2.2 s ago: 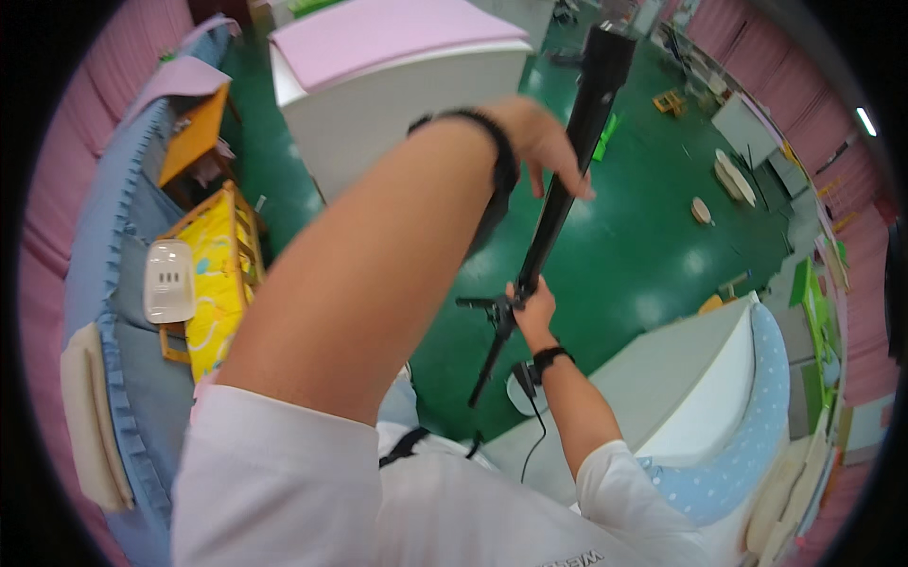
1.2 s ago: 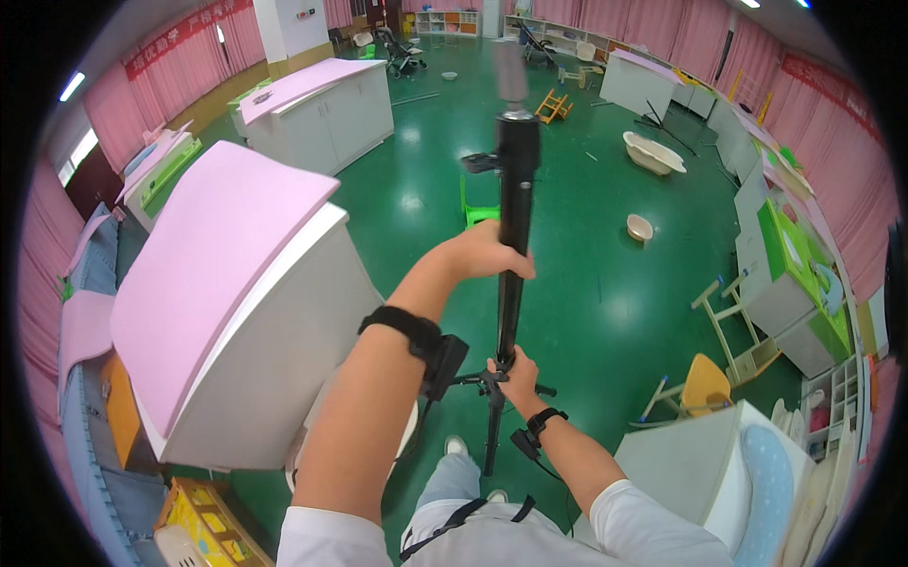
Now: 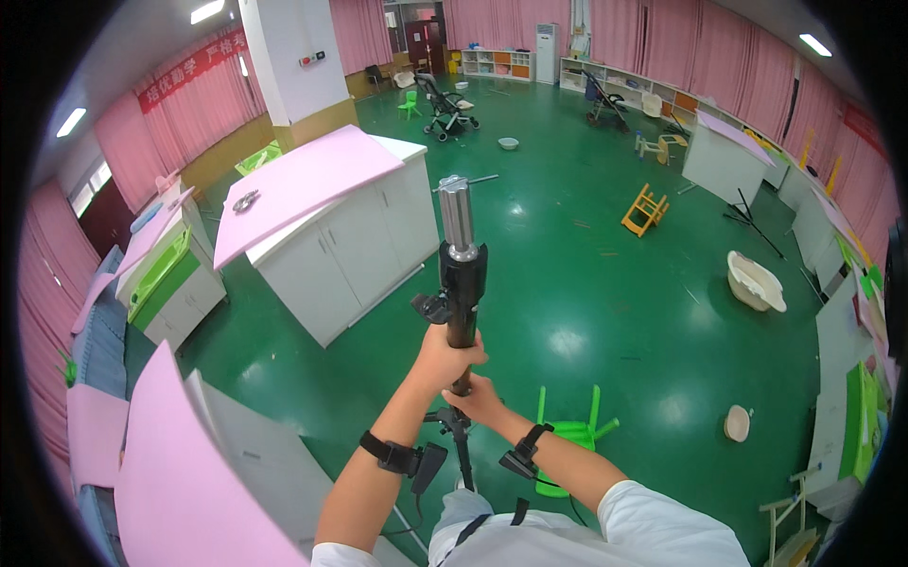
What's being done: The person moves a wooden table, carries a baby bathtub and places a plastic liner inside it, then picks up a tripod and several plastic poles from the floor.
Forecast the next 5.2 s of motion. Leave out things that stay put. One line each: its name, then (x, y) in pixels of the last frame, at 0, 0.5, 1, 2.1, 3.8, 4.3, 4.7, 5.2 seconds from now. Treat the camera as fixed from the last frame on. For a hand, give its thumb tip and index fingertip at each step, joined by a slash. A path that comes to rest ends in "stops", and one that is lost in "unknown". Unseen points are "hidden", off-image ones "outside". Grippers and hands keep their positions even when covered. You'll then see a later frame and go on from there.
black tripod stand: (460, 373) (501, 215) (509, 166) (432, 90) (386, 77) (381, 76) (377, 75) (374, 73)
left hand: (483, 357)/(475, 350) (503, 193)/(505, 188) (468, 156)/(469, 158) (436, 81)/(434, 82) (386, 71)/(386, 72) (381, 71)/(380, 71) stops
right hand: (447, 395)/(453, 388) (487, 237)/(494, 237) (500, 172)/(502, 171) (430, 98)/(432, 98) (385, 83)/(385, 82) (379, 83)/(379, 82) (375, 80)/(375, 80) (373, 76)/(373, 77)

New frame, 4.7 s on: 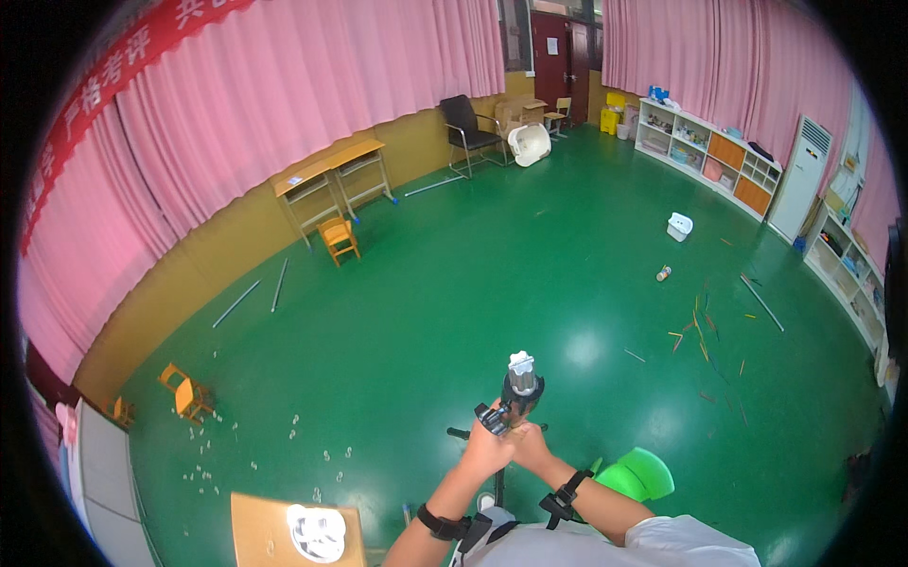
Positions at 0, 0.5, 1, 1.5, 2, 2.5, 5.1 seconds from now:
black tripod stand: (515, 415) (479, 274) (437, 204) (427, 161) (411, 140) (404, 123) hidden
left hand: (527, 425)/(522, 411) (486, 235)/(482, 226) (444, 158)/(439, 157) (434, 128)/(431, 126) (419, 114)/(415, 112) (409, 107)/(406, 105) unknown
right hand: (495, 438)/(496, 420) (471, 264)/(471, 263) (436, 191)/(439, 190) (429, 149)/(430, 146) (417, 130)/(418, 128) (424, 141)/(424, 142) (439, 200)/(439, 201)

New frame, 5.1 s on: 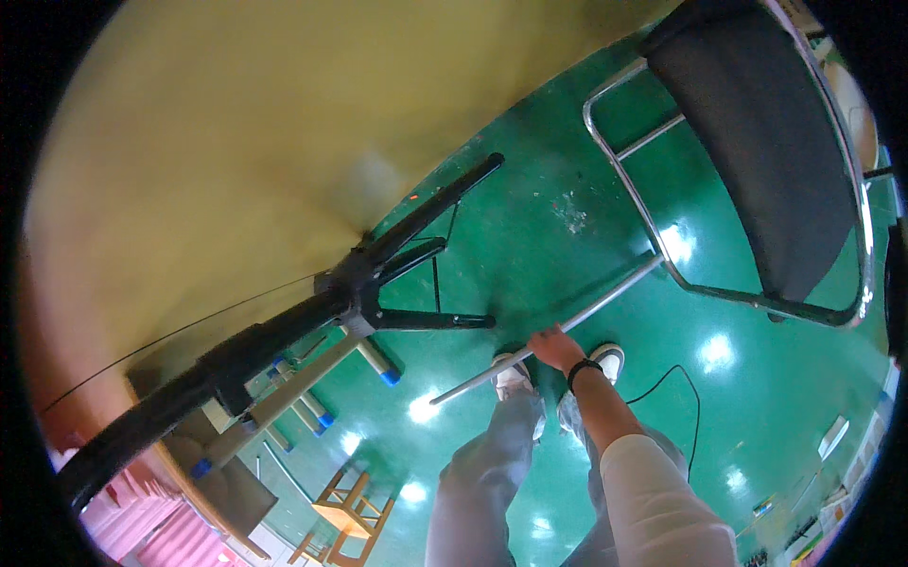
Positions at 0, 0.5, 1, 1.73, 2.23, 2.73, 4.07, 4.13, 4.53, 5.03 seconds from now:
black tripod stand: hidden (140, 426) (191, 351) (191, 351) (191, 351) (191, 351) (191, 351) (191, 351) (191, 351) hidden
gray plastic pole: (549, 335) (508, 426) outside hidden outside outside outside outside outside outside
right hand: (541, 349)/(540, 345) (534, 419)/(526, 412) outside outside outside outside outside outside (291, 539)/(292, 536) (300, 507)/(293, 503)

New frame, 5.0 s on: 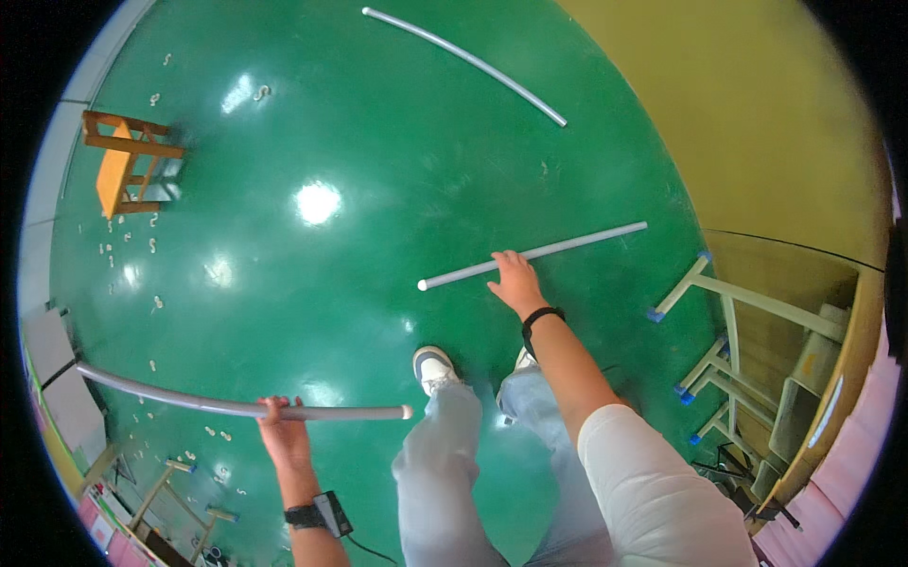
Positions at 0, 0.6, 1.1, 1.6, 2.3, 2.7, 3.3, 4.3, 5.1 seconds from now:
gray plastic pole: (255, 411) (276, 370) (172, 322) (112, 267) hidden outside (232, 57) (208, 43) hidden
gray plastic pole: (535, 254) (526, 250) (390, 266) hidden hidden outside (250, 39) (224, 36) hidden
gray plastic pole: (471, 58) (471, 58) (471, 58) (471, 58) (471, 58) (471, 58) (471, 58) (479, 2) hidden
left hand: (269, 400)/(265, 401) (301, 360)/(298, 365) (224, 352)/(244, 388) (91, 170)/(232, 252) unknown
right hand: (492, 282)/(495, 255) (478, 264)/(479, 257) (345, 300)/(329, 252) unknown

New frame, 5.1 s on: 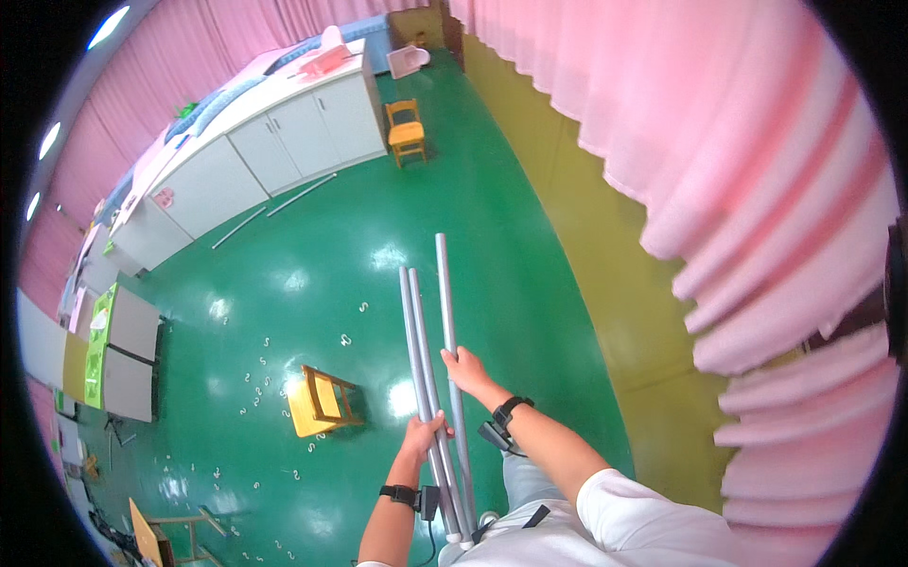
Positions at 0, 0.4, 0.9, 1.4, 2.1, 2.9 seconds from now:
gray plastic pole: (424, 404) (402, 314) (357, 215) (306, 148) (261, 121) (255, 111)
gray plastic pole: (434, 404) (411, 313) (365, 212) (312, 146) (265, 119) (258, 110)
gray plastic pole: (453, 369) (427, 286) (370, 198) (316, 143) (269, 119) (261, 110)
left hand: (444, 415)/(443, 420) (424, 327)/(423, 333) (377, 218)/(374, 223) (326, 151)/(321, 153) (274, 123)/(271, 126) (262, 111)/(259, 114)
right hand: (442, 350)/(454, 359) (417, 265)/(426, 280) (358, 179)/(363, 194) (309, 135)/(313, 136) (265, 119)/(265, 122) (259, 109)/(261, 112)

